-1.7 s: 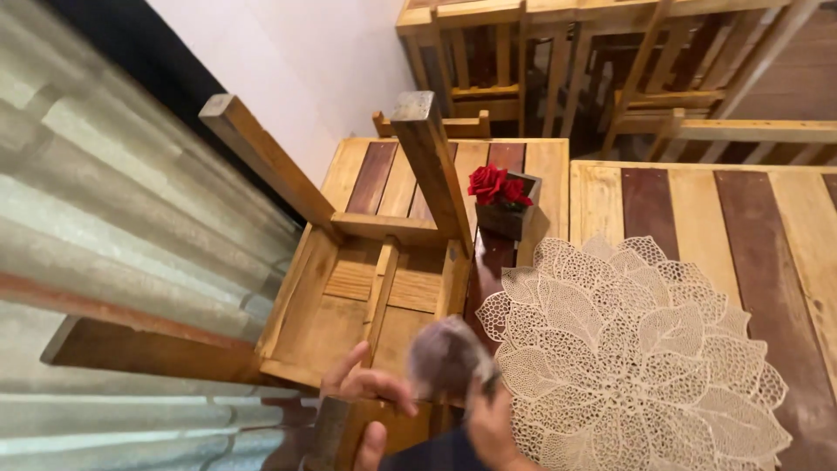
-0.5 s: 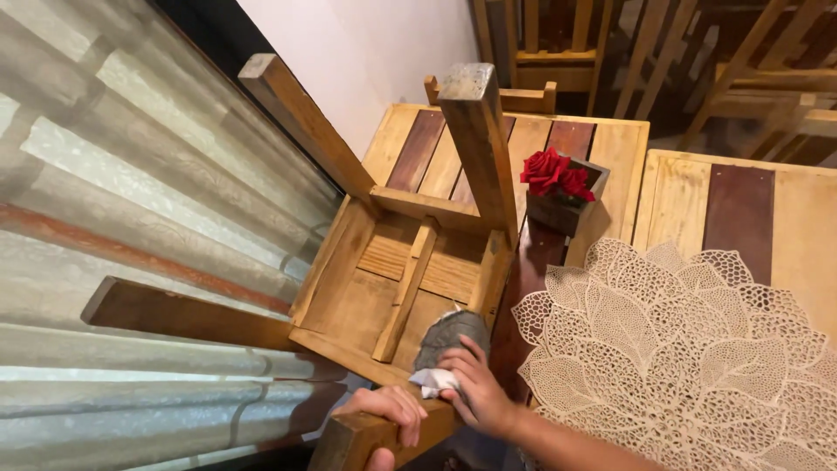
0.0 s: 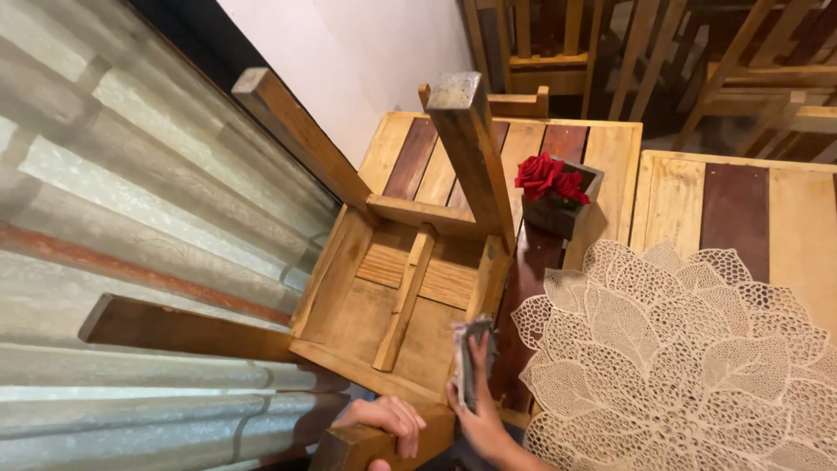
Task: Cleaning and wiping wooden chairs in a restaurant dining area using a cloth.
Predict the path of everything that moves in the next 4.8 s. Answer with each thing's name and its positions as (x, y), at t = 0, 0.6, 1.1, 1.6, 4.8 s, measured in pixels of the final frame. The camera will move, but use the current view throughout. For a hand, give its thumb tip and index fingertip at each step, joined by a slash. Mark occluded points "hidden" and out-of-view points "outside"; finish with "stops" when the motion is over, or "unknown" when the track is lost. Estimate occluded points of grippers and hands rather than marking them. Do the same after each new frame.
grey cleaning cloth: (469, 360) (479, 346) (555, 276) (627, 284) hidden
wooden box with red roses: (557, 196) (557, 196) (559, 206) (627, 218) (663, 274)
wooden chair: (403, 294) (404, 297) (398, 308) (384, 314) (358, 337)
left hand: (380, 463)/(395, 425) (367, 448)/(396, 435) (379, 466)/(391, 436) (380, 440)/(399, 432) outside/(372, 399)
right hand: (455, 376)/(464, 330) (477, 362)/(473, 357) (561, 260)/(568, 221) (634, 266)/(650, 232) unknown

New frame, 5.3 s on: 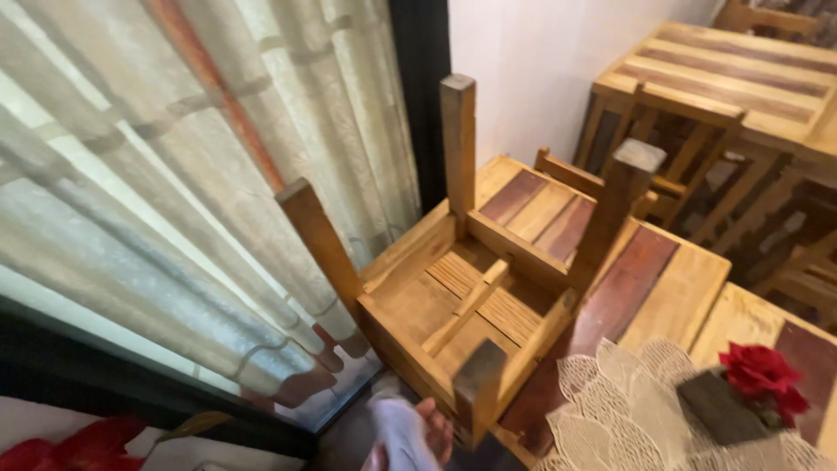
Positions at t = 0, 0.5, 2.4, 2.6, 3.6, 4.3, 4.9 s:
grey cleaning cloth: (403, 429) (346, 395) (368, 318) (297, 322) hidden (322, 278) (370, 283)
wooden chair: (464, 307) (430, 320) (455, 305) (457, 303) (443, 292) (452, 296) (450, 290)
left hand: (383, 444)/(418, 402) (334, 392)/(349, 380) (394, 311)/(397, 318) (286, 294)/(308, 297) (337, 299)/(353, 296) (303, 250)/(330, 245) (337, 289)/(354, 286)

